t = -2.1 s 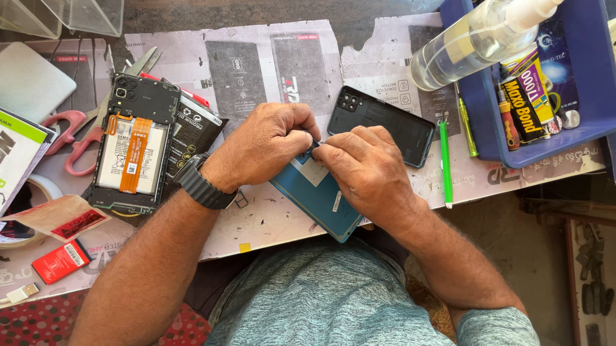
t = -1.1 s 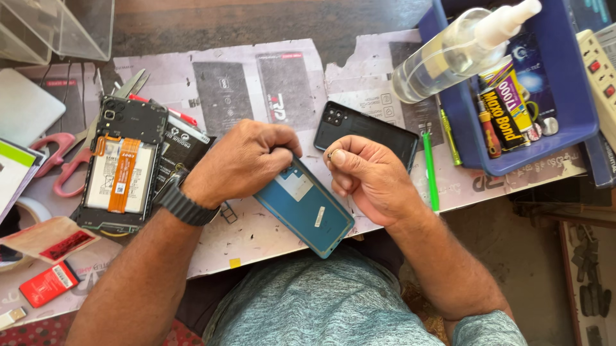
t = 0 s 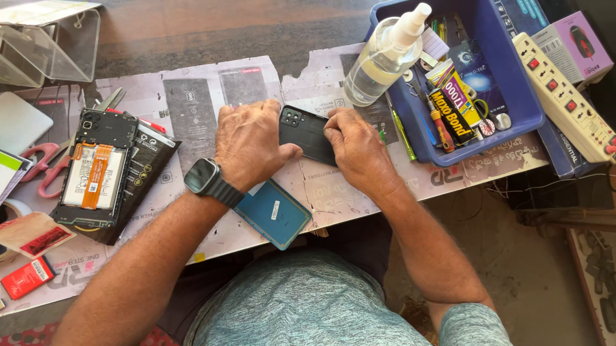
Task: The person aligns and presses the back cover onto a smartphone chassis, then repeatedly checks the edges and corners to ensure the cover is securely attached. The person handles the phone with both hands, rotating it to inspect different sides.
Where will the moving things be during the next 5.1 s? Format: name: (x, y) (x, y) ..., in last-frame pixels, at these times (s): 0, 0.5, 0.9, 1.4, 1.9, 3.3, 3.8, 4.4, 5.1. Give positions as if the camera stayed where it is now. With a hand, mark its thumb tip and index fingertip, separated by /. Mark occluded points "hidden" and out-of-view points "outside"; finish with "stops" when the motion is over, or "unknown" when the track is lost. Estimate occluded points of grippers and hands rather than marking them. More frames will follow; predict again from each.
dark navy phone back cover with black inside: (313, 136) (317, 138) (305, 140) (281, 181) (268, 182) (260, 193) (260, 195) (261, 194) (278, 190)
left hand: (299, 154)/(275, 120) (272, 127)/(278, 123) (265, 107)/(276, 97) (259, 132)/(273, 128) (258, 134)/(274, 128) (266, 151)/(280, 140) (268, 152)/(280, 142) (270, 152)/(281, 143) (273, 157)/(278, 144)
right hand: (327, 130)/(331, 129) (335, 128)/(336, 129) (324, 140)/(329, 136) (292, 146)/(294, 137) (287, 150)/(284, 142) (286, 165)/(282, 156) (287, 167)/(281, 156) (290, 167)/(283, 157) (300, 183)/(297, 166)

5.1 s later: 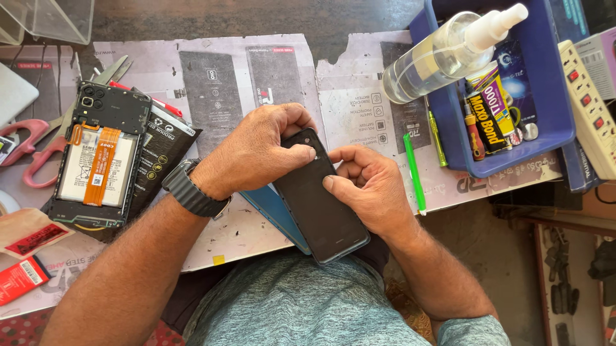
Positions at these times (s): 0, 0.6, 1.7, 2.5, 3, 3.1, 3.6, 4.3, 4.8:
dark navy phone back cover with black inside: (319, 196) (316, 195) (317, 197) (332, 169) (334, 156) (331, 156) (333, 145) (332, 144) (347, 135)
left hand: (307, 153)/(311, 137) (306, 152)/(311, 134) (304, 147)/(307, 124) (323, 135)/(324, 103) (298, 130)/(311, 108) (297, 130)/(308, 109) (299, 118)/(306, 106) (291, 109)/(297, 104) (277, 111)/(309, 83)
right hand: (329, 181)/(325, 162) (324, 181)/(319, 165) (323, 178)/(319, 165) (372, 176)/(308, 168) (337, 195)/(356, 138) (337, 194)/(356, 137) (332, 182)/(362, 133) (333, 183)/(363, 135) (344, 174)/(380, 130)

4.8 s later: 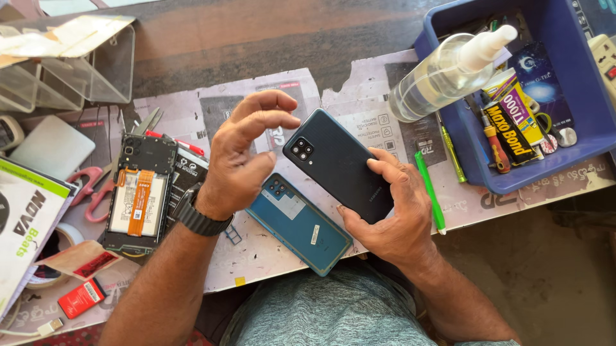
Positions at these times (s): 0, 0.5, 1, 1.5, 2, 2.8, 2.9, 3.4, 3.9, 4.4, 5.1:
dark navy phone back cover with black inside: (342, 166) (339, 171) (339, 175) (334, 181) (317, 219) (310, 211) (309, 212) (314, 204) stops
left hand: (266, 155)/(292, 126) (298, 155)/(303, 126) (297, 153)/(296, 124) (278, 145)/(292, 114) (299, 165)/(306, 156) (295, 175)/(296, 162) (295, 175)/(296, 163) (285, 160)/(300, 152) (291, 161)/(300, 156) (287, 160)/(298, 152) (287, 163)/(299, 154)
right hand: (346, 204)/(373, 161) (342, 208)/(367, 172) (342, 213)/(366, 169) (348, 223)/(362, 173) (347, 196)/(323, 192) (312, 188)/(309, 188) (312, 189)/(310, 188) (315, 177)/(306, 180) (314, 174)/(301, 178) (311, 174)/(302, 178) (313, 173)/(310, 184)

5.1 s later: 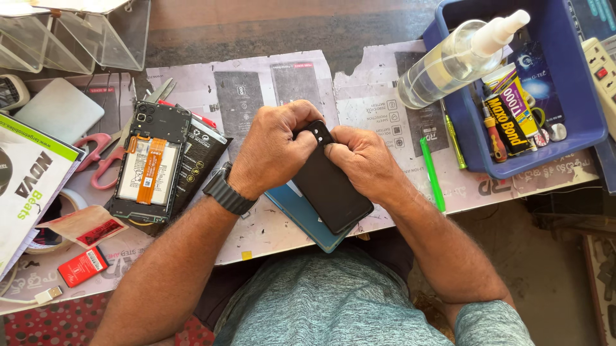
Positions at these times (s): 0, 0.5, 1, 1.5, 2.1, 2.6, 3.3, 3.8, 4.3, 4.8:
teal phone back cover: (305, 211) (305, 211) (305, 211) (305, 211) (305, 211) (305, 211) (305, 211) (305, 211) (316, 218) (346, 163)
dark navy phone back cover with black inside: (326, 178) (325, 177) (325, 176) (324, 177) (325, 179) (331, 181) (333, 180) (336, 170) (232, 165) (225, 172)
left hand: (308, 132)/(320, 126) (306, 132)/(317, 127) (305, 131)/(318, 126) (300, 131)/(315, 125) (304, 132)/(315, 127) (318, 138)/(320, 130) (319, 136)/(326, 127) (305, 123)/(310, 113) (177, 105)/(184, 109) (179, 109)/(190, 114)
right hand: (330, 148)/(325, 159) (331, 149)/(323, 157) (328, 143)/(332, 155) (332, 155)/(325, 161) (326, 147)/(314, 157) (330, 148)/(324, 159) (337, 159)/(318, 149) (367, 150)/(323, 155) (324, 191)/(321, 175) (361, 160)/(349, 145)

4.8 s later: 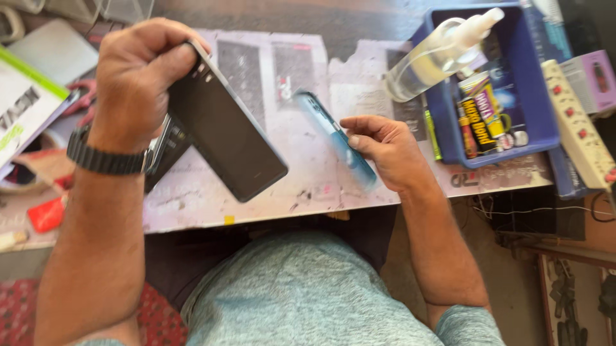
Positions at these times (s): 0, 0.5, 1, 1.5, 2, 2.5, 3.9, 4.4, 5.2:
teal phone back cover: (336, 140) (384, 127) (358, 101) stops
dark navy phone back cover with black inside: (224, 123) (238, 130) (245, 132) (277, 139) (319, 135) (324, 141) (284, 94) (294, 92) (283, 90)
open smartphone chassis with orange ribbon cable: (160, 142) (160, 142) (160, 142) (160, 142) (158, 119) (152, 116) (256, 90) (262, 93) (268, 95)
left hand: (190, 49)/(200, 56) (217, 60)/(227, 61) (211, 68)/(222, 67) (257, 81)/(259, 78) (161, 103)/(135, 83) (168, 123)/(114, 82) (209, 70)/(293, 63) (203, 69)/(283, 52) (217, 71)/(294, 61)
right hand: (350, 139)/(340, 126) (390, 134)/(364, 125) (384, 98)/(376, 93) (326, 125)/(258, 140) (353, 118)/(292, 123) (357, 125)/(295, 125) (275, 134)/(300, 67) (282, 125)/(306, 65) (272, 129)/(296, 69)

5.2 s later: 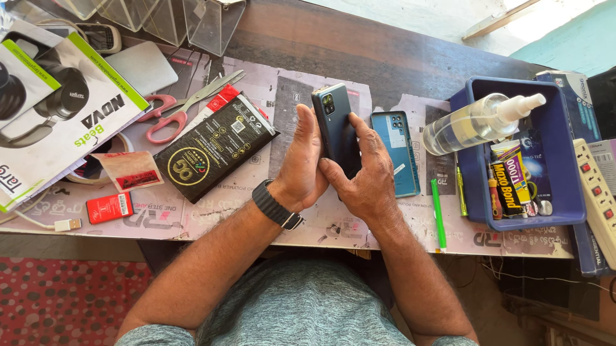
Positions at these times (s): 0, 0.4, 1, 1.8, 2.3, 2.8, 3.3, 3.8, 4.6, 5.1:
dark navy phone back cover with black inside: (340, 133) (341, 135) (342, 140) (342, 140) (344, 144) (350, 159) (350, 160) (351, 159) (347, 149) (361, 155)
open smartphone chassis with orange ribbon cable: (322, 133) (325, 133) (329, 138) (332, 138) (336, 141) (342, 156) (343, 157) (344, 156) (336, 148) (352, 153)
left hand: (293, 110)/(353, 109) (297, 110)/(348, 105) (305, 113)/(352, 106) (309, 113)/(349, 104) (312, 114)/(356, 109) (348, 137)/(369, 134) (350, 172)/(350, 115) (349, 176)/(348, 113) (337, 144)/(350, 110) (355, 173)/(359, 110)
right hand: (322, 164)/(354, 115) (321, 166)/(350, 117) (327, 169)/(349, 119) (327, 168)/(350, 119) (328, 172)/(351, 123) (348, 174)/(355, 132) (345, 177)/(360, 133) (342, 178)/(362, 133) (344, 197)/(359, 152) (362, 207)/(372, 154)

